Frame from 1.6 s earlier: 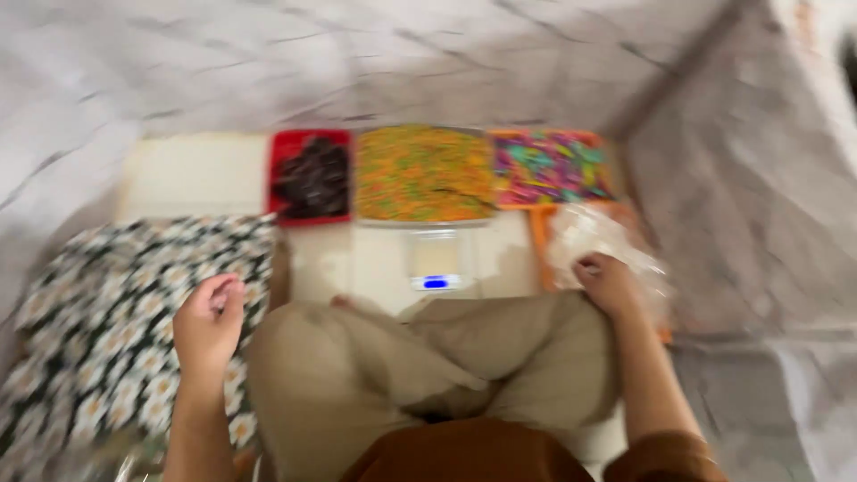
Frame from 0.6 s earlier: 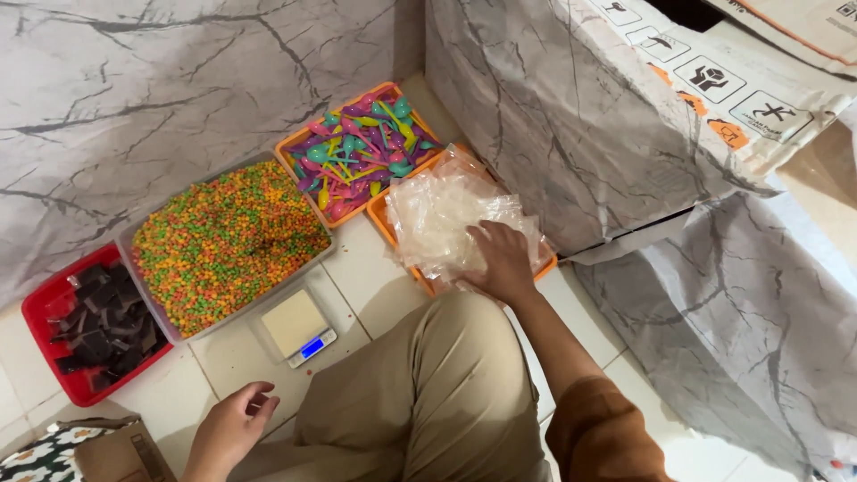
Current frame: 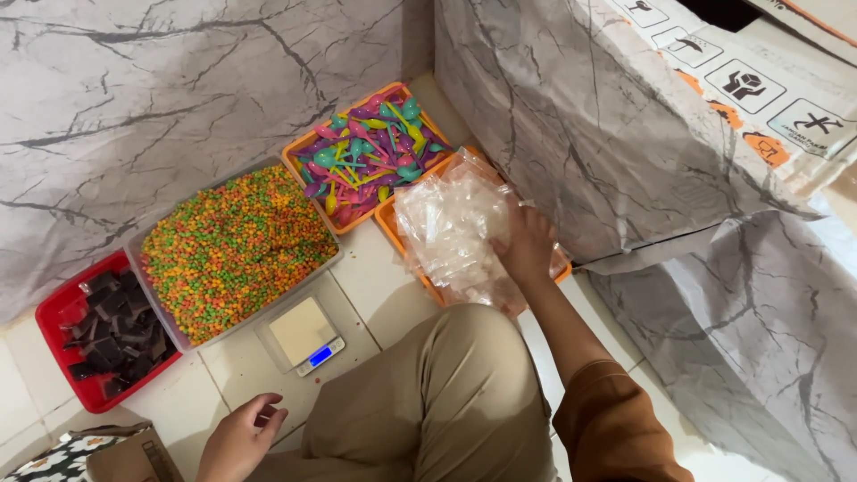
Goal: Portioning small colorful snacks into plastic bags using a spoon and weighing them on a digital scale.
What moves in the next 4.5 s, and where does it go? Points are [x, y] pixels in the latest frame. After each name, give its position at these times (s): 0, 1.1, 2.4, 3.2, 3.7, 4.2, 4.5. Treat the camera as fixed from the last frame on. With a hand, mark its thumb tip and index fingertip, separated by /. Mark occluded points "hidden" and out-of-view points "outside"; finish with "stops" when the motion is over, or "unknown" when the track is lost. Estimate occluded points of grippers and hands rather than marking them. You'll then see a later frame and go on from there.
small clear plastic bag: [493, 225] [254, 395] [273, 371] [297, 212] [315, 201] [302, 254] [276, 340]
small pink plastic spoon: hidden hidden hidden hidden hidden [320, 242] [265, 357]
left hand: [281, 417]/[279, 404] [285, 410]/[213, 378] [293, 360]/[261, 343] [325, 224]/[283, 189] [338, 212]/[297, 182] [333, 265]/[289, 223] [311, 358]/[252, 310]
right hand: [494, 241]/[511, 198] [283, 376]/[271, 371] [316, 313]/[314, 312] [351, 198]/[356, 193] [352, 192]/[359, 189] [350, 234]/[346, 224] [316, 318]/[300, 313]

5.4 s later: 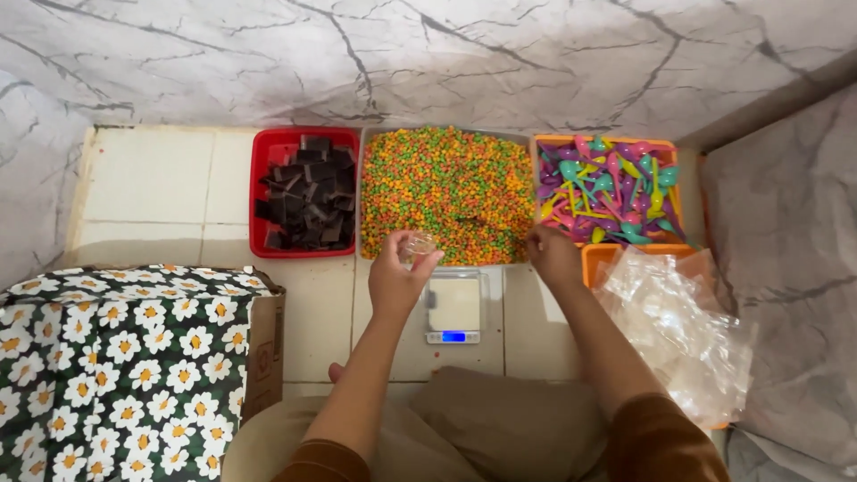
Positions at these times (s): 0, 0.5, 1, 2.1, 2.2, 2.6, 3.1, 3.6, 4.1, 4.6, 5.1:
small clear plastic bag: [416, 250] [417, 250] [416, 252] [433, 234] [433, 233] [433, 234] [429, 230] [431, 231] [435, 235] [428, 228] [426, 228]
metal spoon: [493, 225] [503, 224] [496, 220] [488, 206] [480, 206] [485, 204] [511, 241] [498, 217] [485, 207] [520, 208] [495, 227]
left hand: [445, 257]/[409, 235] [444, 255]/[410, 236] [443, 256]/[409, 237] [459, 250]/[425, 213] [459, 249]/[426, 212] [462, 245]/[425, 210] [458, 241]/[419, 211] [457, 244]/[419, 212] [462, 250]/[428, 214] [457, 234]/[417, 207] [454, 234]/[414, 207]
right hand: [531, 246]/[531, 240] [537, 226]/[539, 218] [530, 231]/[532, 225] [520, 186]/[507, 198] [501, 186]/[492, 201] [509, 191]/[502, 197] [525, 220]/[517, 233] [536, 205]/[522, 211] [510, 182]/[502, 196] [545, 190]/[535, 203] [521, 217]/[511, 222]

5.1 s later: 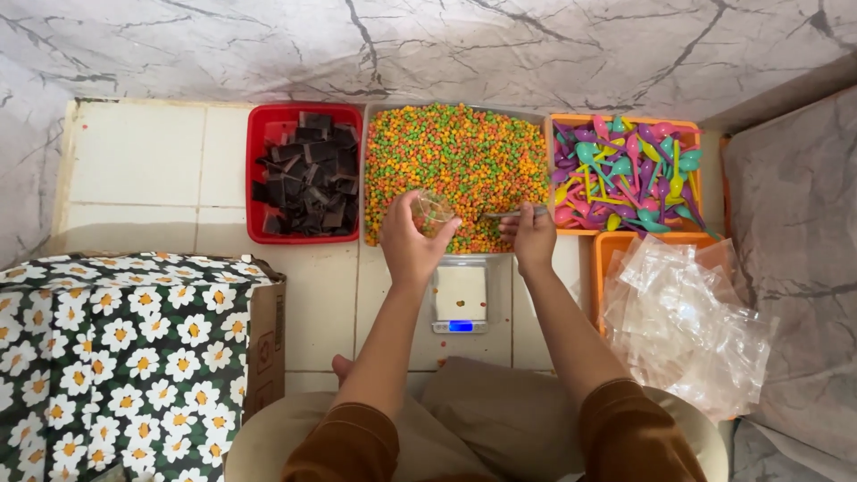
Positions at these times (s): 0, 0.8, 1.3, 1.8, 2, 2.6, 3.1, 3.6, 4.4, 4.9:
small clear plastic bag: [431, 214] [438, 215] [440, 214] [439, 250] [451, 292] [453, 354] [362, 263] [371, 260] [369, 254] [383, 257]
small pink plastic spoon: hidden hidden hidden [445, 277] [453, 316] [407, 297] [376, 285] [386, 284] [383, 279] [396, 280]
metal spoon: [503, 214] [508, 181] [510, 177] [516, 225] [508, 230] stops
clear plastic weighing tray: [461, 289] [461, 289] [461, 289] [461, 289] [461, 289] [461, 289] [450, 291] [451, 298] [496, 153] [452, 296]
left hand: [462, 222]/[418, 191] [469, 226]/[428, 191] [472, 225]/[428, 189] [420, 232]/[437, 182] [438, 279]/[467, 203] [479, 386]/[479, 307] [356, 258]/[341, 243] [365, 255]/[349, 242] [366, 249]/[351, 236] [372, 251]/[355, 238]
right hand: [531, 203]/[519, 209] [552, 154]/[537, 167] [539, 158]/[529, 168] [529, 231]/[554, 215] [534, 241]/[535, 220] [486, 333]/[485, 325] [487, 303]/[497, 296] [485, 304]/[487, 306] [537, 168]/[538, 149] [483, 304]/[489, 294]

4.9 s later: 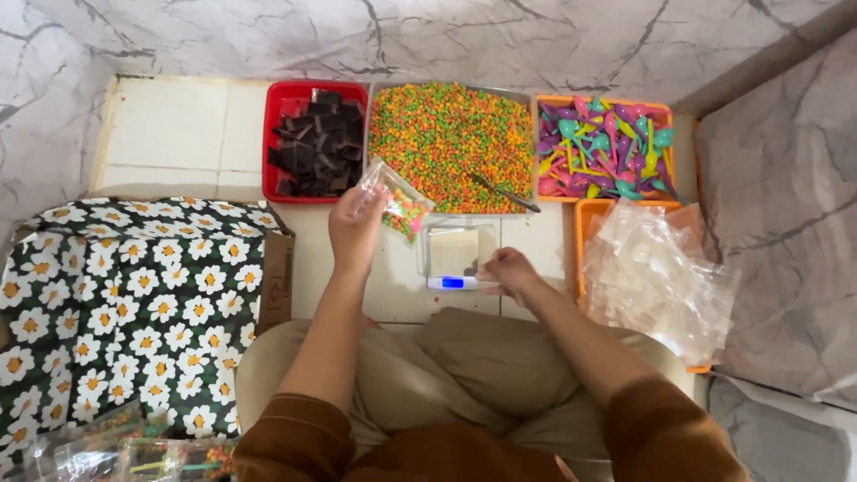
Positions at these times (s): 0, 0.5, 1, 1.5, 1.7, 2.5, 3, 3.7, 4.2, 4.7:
small clear plastic bag: [398, 201] [426, 245] [438, 258] [436, 258] [436, 258] [436, 258] [445, 260] [385, 210] [374, 200] [368, 202]
small pink plastic spoon: [408, 220] [437, 251] [446, 260] [446, 260] [446, 260] [446, 260] hidden hidden hidden hidden
left hand: [388, 196]/[374, 188] [409, 249]/[405, 240] [415, 255]/[411, 251] [382, 223]/[364, 227] [366, 222]/[350, 224] [408, 247]/[395, 249] [430, 251]/[426, 250] [331, 220]/[321, 200] [342, 212]/[338, 203] [336, 215]/[338, 211]
right hand: [485, 264]/[491, 257] [479, 269]/[487, 268] [500, 273]/[514, 259] [527, 271]/[534, 263] [531, 278]/[536, 269] [512, 262]/[510, 262] [463, 285]/[481, 236] [355, 220]/[383, 187] [352, 205]/[374, 180] [344, 208]/[366, 182]

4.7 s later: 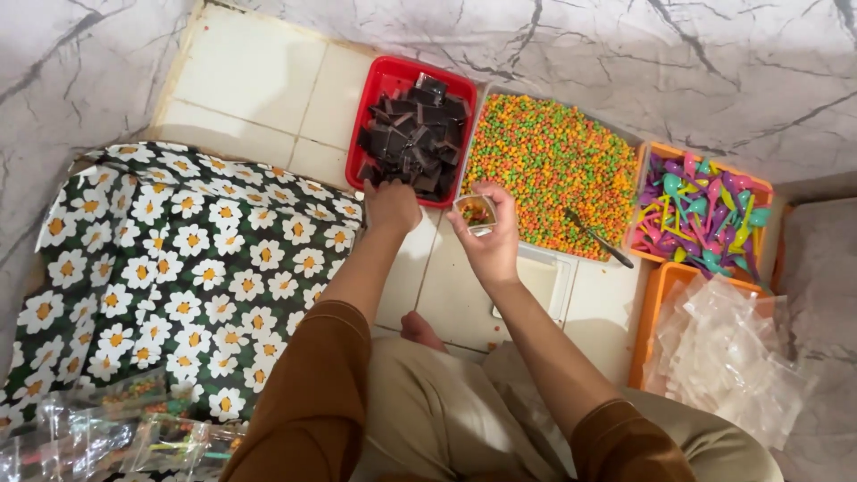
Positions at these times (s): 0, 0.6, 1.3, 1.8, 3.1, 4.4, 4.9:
small clear plastic bag: [475, 214] [494, 226] [605, 387] outside outside outside [172, 475]
small pink plastic spoon: hidden hidden hidden hidden hidden [133, 467] [215, 456]
dark chocolate piece: hidden [486, 219] [647, 440] outside outside outside hidden
left hand: [404, 205]/[405, 199] [471, 233]/[479, 224] [620, 477]/[623, 437] outside outside outside outside
right hand: [447, 214]/[481, 193] [462, 227]/[498, 200] [565, 378]/[630, 356] outside outside [651, 377]/[658, 370] unknown

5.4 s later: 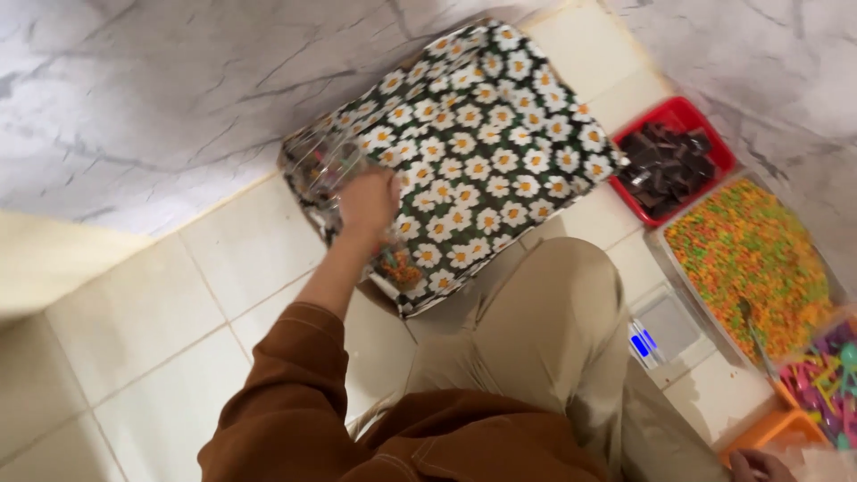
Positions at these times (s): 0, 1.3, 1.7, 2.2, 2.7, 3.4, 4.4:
small clear plastic bag: hidden hidden hidden outside outside [803, 458] [838, 431]
left hand: [395, 184]/[390, 187] [613, 305]/[616, 295] [591, 294]/[599, 286] [737, 399]/[749, 387] outside [747, 439]/outside [840, 445]/outside
right hand: [727, 451]/[744, 443] outside outside outside outside outside/[822, 468] outside

